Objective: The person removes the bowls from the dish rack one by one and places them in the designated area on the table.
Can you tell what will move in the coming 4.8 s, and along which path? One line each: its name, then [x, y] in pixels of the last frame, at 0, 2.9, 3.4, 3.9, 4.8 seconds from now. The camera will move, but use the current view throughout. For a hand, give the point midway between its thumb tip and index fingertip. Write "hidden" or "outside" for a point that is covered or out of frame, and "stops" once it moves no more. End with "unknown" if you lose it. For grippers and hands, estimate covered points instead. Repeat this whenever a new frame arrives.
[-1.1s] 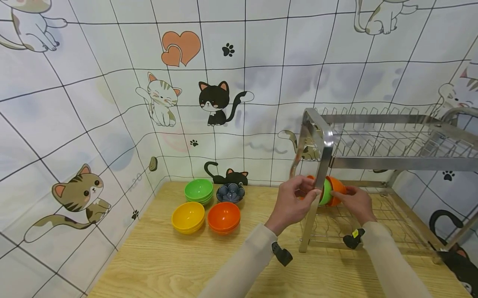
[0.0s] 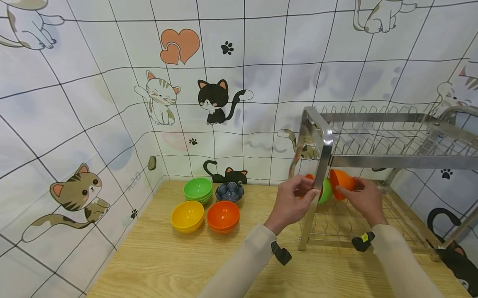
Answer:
orange plastic bowl: [341, 184] hidden [310, 228] [296, 229] [278, 216]
left hand: [320, 189] [307, 206] [302, 240] [291, 251] [274, 240]

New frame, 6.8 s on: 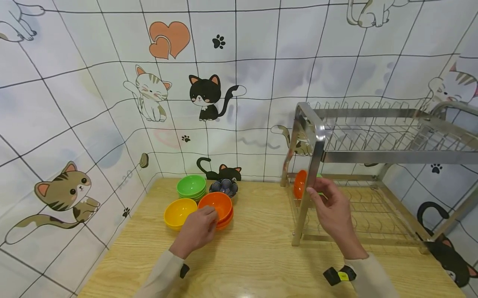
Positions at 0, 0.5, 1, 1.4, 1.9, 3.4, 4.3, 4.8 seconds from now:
left hand: [218, 225] [219, 226] [223, 225] [229, 217] [244, 211] [305, 191] [313, 184] [313, 186]
right hand: [312, 185] [312, 186] [312, 187] [312, 187] [312, 189] [315, 193] [322, 181] [325, 178]

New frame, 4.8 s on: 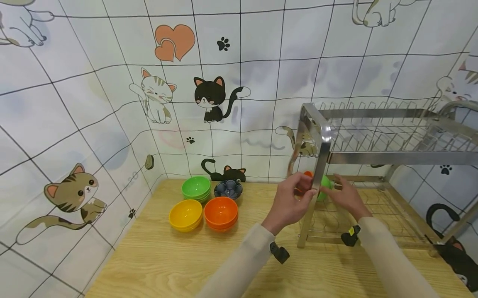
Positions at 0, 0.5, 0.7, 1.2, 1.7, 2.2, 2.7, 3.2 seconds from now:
green plastic bowl: [324, 187] [324, 187] [324, 186] [324, 186] [326, 184] [332, 177] [334, 178] [329, 180]
right hand: [331, 179] [330, 183] [330, 184] [330, 183] [331, 183] [338, 179] [345, 176] [342, 182]

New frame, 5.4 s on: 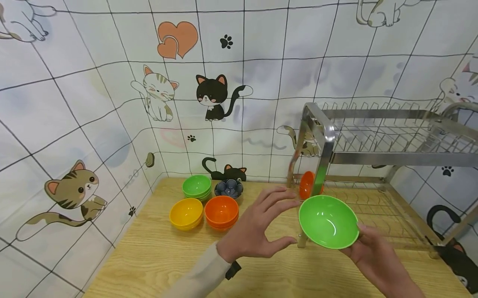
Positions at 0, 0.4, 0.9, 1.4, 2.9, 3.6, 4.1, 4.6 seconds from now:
green plastic bowl: hidden [308, 228] [296, 232] [292, 230] [225, 180] [204, 171] [200, 177] [200, 181]
left hand: [302, 223] [302, 249] [292, 256] [287, 253] [230, 193] [210, 181] [203, 187] [202, 190]

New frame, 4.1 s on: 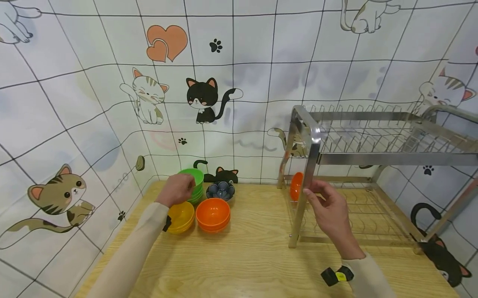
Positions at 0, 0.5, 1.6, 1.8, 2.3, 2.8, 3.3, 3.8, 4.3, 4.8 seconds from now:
left hand: [194, 190] [193, 193] [196, 193] [200, 188] [216, 179] [236, 176] [268, 184] [298, 192] [310, 189] [311, 190]
right hand: [308, 188] [308, 188] [308, 188] [309, 189] [309, 188] [309, 189] [309, 189] [310, 190] [317, 185] [318, 182]

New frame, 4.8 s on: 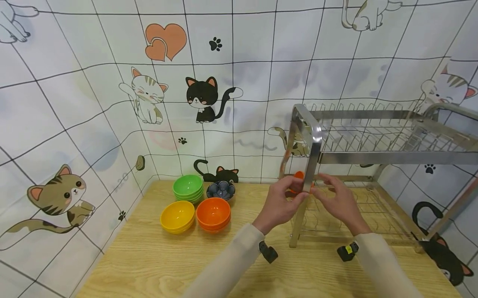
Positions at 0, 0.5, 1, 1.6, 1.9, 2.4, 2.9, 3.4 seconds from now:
orange plastic bowl: [300, 181] [300, 181] [300, 181] [300, 180] [300, 180] [308, 180] [315, 185] [315, 188]

